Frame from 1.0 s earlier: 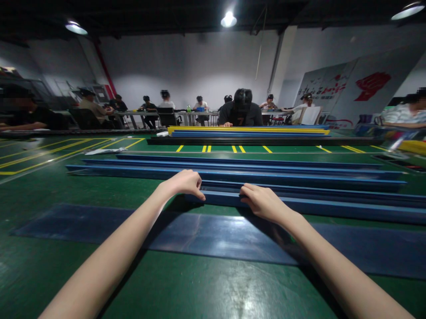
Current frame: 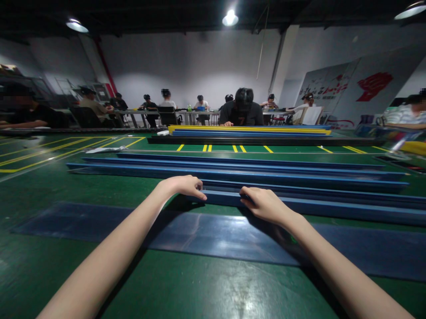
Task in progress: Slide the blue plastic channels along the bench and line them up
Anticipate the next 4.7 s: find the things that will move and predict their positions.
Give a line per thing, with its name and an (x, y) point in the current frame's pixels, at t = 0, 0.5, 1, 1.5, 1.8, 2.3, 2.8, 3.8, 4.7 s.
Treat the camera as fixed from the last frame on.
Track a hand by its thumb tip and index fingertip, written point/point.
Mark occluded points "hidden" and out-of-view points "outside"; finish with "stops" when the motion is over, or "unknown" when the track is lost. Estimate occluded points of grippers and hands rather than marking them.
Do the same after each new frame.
long blue plastic channel: (319, 204) (319, 204) (321, 203) (337, 205) (347, 206) (365, 207) (362, 206) (317, 200) (290, 194)
left hand: (206, 199)/(200, 194) (205, 198)/(202, 192) (208, 199)/(204, 193) (229, 200)/(224, 199) (242, 203)/(239, 199) (275, 205)/(270, 203) (283, 205)/(277, 202) (228, 195)/(226, 196) (229, 190)/(227, 189)
right hand: (244, 200)/(242, 200) (242, 202)/(244, 202) (243, 201)/(246, 201) (250, 201)/(254, 203) (268, 203)/(273, 205) (297, 205)/(299, 207) (305, 205)/(309, 209) (305, 200)/(312, 202) (295, 195)/(297, 197)

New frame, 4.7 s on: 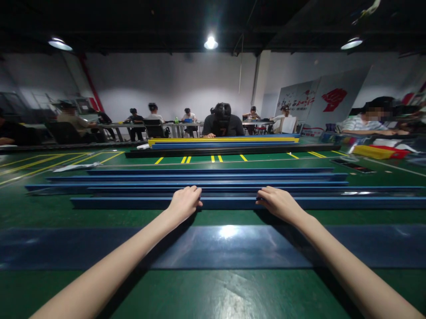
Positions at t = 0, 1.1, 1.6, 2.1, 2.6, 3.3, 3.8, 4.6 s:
long blue plastic channel: (256, 199) (243, 199) (239, 195) (238, 186) (237, 181) (236, 183) (230, 186) (230, 186)
long blue plastic channel: (208, 178) (208, 178) (208, 178) (208, 178) (208, 178) (208, 178) (215, 165) (221, 165)
left hand: (198, 200)/(197, 200) (189, 189)/(189, 186) (190, 187)/(187, 184) (188, 181)/(187, 178) (187, 176)/(186, 174) (193, 177)/(191, 177) (200, 165)/(199, 166) (204, 168)/(203, 166)
right hand: (259, 201)/(262, 201) (268, 199)/(263, 187) (252, 188)/(252, 184) (244, 180)/(248, 181) (241, 176)/(245, 177) (249, 175)/(249, 176) (244, 167)/(245, 169) (234, 166)/(239, 169)

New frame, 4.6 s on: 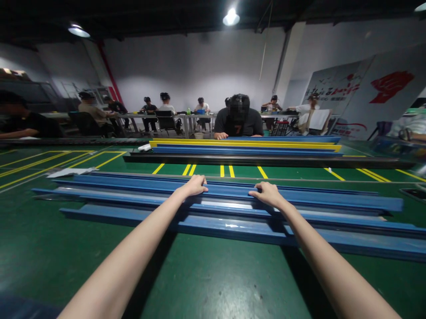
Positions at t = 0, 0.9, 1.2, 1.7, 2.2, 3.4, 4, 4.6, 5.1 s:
long blue plastic channel: (230, 191) (220, 190) (220, 203) (195, 213) (192, 220) (193, 225) (191, 217) (187, 217) (188, 223)
left hand: (207, 190)/(205, 187) (195, 209)/(192, 203) (181, 234)/(178, 231) (174, 247)/(173, 246) (171, 255)/(168, 254) (218, 253)/(215, 249) (216, 242)/(214, 237) (211, 240)/(209, 237) (197, 244)/(197, 242)
right hand: (248, 192)/(255, 196) (273, 213)/(278, 215) (269, 241)/(275, 239) (260, 260)/(265, 258) (248, 265)/(254, 265) (249, 287)/(257, 285) (244, 274)/(252, 267) (248, 280)/(252, 265) (323, 267)/(323, 275)

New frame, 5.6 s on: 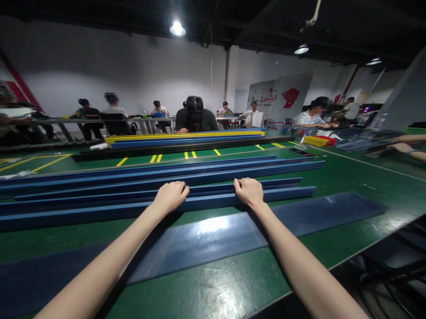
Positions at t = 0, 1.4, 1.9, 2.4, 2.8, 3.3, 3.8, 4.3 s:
long blue plastic channel: (156, 206) (135, 208) stops
left hand: (187, 187)/(183, 193) (184, 186)/(180, 194) (212, 187)/(207, 192) stops
right hand: (236, 180)/(238, 188) (239, 179)/(241, 188) (227, 182)/(231, 191) (224, 185)/(228, 189) stops

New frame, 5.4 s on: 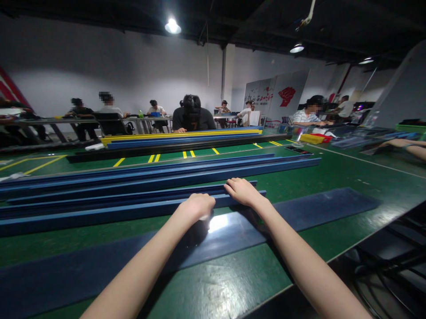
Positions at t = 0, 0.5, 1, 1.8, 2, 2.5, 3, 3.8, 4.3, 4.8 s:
clear plastic film sleeve: (200, 232) (199, 229) (162, 222) (151, 217) (151, 218) (149, 214) (145, 214) stops
left hand: (208, 223)/(209, 218) (207, 223)/(209, 216) (213, 204)/(214, 202) (210, 183)/(210, 185) (214, 183)/(213, 185) (214, 185)/(213, 188) (216, 187)/(214, 189) stops
right hand: (225, 185)/(229, 189) (225, 185)/(229, 189) (229, 177)/(231, 180) (221, 187)/(224, 189) (221, 186)/(224, 188) (224, 184)/(228, 188) (231, 181)/(234, 188) (239, 180)/(242, 186) stops

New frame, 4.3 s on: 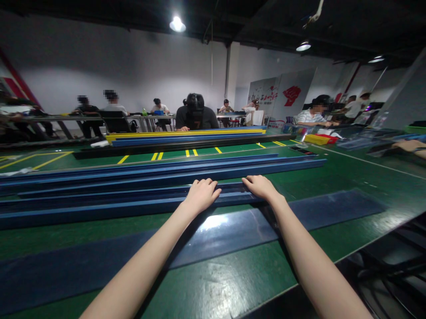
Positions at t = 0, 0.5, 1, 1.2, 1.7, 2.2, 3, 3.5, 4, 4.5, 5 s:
left hand: (220, 189)/(217, 186) (220, 189)/(217, 186) (218, 188)/(212, 187) (217, 187)/(211, 187) (213, 183)/(207, 187) (227, 193)/(229, 188) (219, 185)/(214, 189) (228, 194)/(229, 187) (224, 188)/(220, 190) (224, 187)/(221, 188) (229, 194)/(229, 189)
right hand: (243, 178)/(247, 186) (243, 179)/(247, 186) (242, 178)/(244, 180) (244, 176)/(246, 180) (248, 181)/(244, 184) (240, 180)/(239, 183) (250, 179)/(248, 182) (242, 179)/(240, 182) (250, 176)/(249, 179) (250, 179)/(247, 181) (244, 178)/(243, 179)

